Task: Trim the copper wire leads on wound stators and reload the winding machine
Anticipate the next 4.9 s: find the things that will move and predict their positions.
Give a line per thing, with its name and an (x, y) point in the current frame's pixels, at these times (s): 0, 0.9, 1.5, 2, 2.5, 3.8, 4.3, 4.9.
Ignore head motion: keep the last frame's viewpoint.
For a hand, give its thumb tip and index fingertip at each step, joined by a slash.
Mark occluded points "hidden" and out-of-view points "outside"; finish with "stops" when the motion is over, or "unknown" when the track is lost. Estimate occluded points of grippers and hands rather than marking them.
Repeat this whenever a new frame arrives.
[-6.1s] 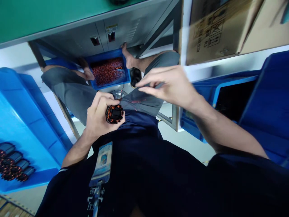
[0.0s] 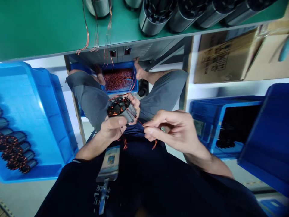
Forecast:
copper-wound stator: (121, 109) (143, 127) (130, 117) (133, 116) (126, 116) (141, 129) (141, 112) (146, 120)
left hand: (133, 120)/(136, 99) (150, 140)/(158, 108) (149, 127)/(139, 99) (159, 133)/(144, 106) (155, 132)/(132, 105) (152, 129)/(150, 118) (136, 121)/(141, 127) (155, 130)/(156, 116)
right hand: (144, 141)/(144, 130) (167, 133)/(159, 120) unknown

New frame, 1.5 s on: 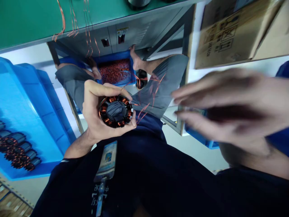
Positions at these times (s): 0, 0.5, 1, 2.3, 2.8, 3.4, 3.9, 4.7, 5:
copper-wound stator: (116, 111) (119, 109) (113, 110) (133, 122) (132, 105) (140, 113) (137, 122) (57, 107) (27, 105)
left hand: (141, 120)/(123, 89) (151, 125)/(130, 97) (145, 125)/(119, 97) (146, 122)/(142, 110) (127, 115)/(136, 120) (149, 122)/(150, 107) (144, 130)/(144, 116) (47, 114)/(54, 101) (33, 110)/(21, 98)

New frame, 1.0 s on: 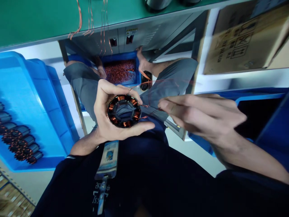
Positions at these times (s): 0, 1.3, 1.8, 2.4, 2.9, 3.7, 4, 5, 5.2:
copper-wound stator: (124, 111) (141, 124) (141, 106) (147, 115) (143, 124) (65, 103) (37, 100) outside outside
copper-wound stator: hidden hidden hidden hidden hidden hidden hidden (121, 97) (100, 101)
left hand: (157, 128)/(131, 98) (154, 125)/(152, 113) (136, 117)/(142, 122) (156, 125)/(158, 110) (150, 132)/(152, 119) (56, 110)/(63, 97) (43, 105)/(31, 92) (136, 111)/(128, 79) (127, 117)/(102, 76)
right hand: (157, 109)/(154, 112) (150, 112)/(137, 105) (154, 120)/(170, 124) (190, 121)/(178, 108) (161, 132)/(182, 134) outside outside/(28, 8) (116, 108)/(121, 105) unknown

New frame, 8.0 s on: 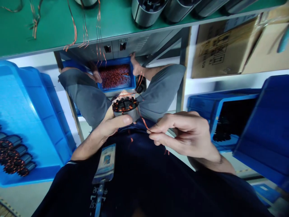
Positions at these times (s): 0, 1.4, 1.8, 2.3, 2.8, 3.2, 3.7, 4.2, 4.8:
copper-wound stator: (126, 109) (118, 119) (121, 120) (123, 117) (123, 118) (130, 125) (140, 116) (140, 120) (139, 130)
left hand: (128, 119)/(132, 101) (137, 129)/(122, 103) (145, 141)/(131, 109) (144, 126)/(131, 107) (129, 116)/(128, 108) (143, 127)/(137, 114) (88, 128)/(112, 140) (156, 132)/(149, 123) (153, 147)/(146, 128)
right hand: (146, 138)/(149, 134) (174, 113)/(175, 102) (148, 122)/(141, 125) (157, 122)/(155, 116) (151, 96)/(146, 90) (141, 117)/(132, 115) (146, 122)/(153, 126) (160, 121)/(165, 122) unknown

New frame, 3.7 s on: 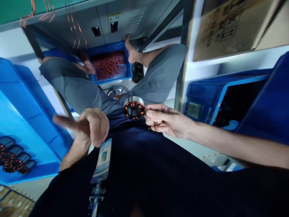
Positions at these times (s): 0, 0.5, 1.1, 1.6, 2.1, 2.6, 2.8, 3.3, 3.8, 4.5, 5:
copper-wound stator: (134, 108) (134, 113) (134, 124) outside outside stops
copper-wound stator: hidden hidden hidden hidden hidden hidden hidden outside (89, 103) (117, 108) (105, 99)
left hand: (70, 128)/(105, 137) (153, 126)/(146, 115) (150, 142)/(142, 122) outside outside unknown
right hand: (141, 114)/(150, 119) (157, 114)/(163, 113) unknown

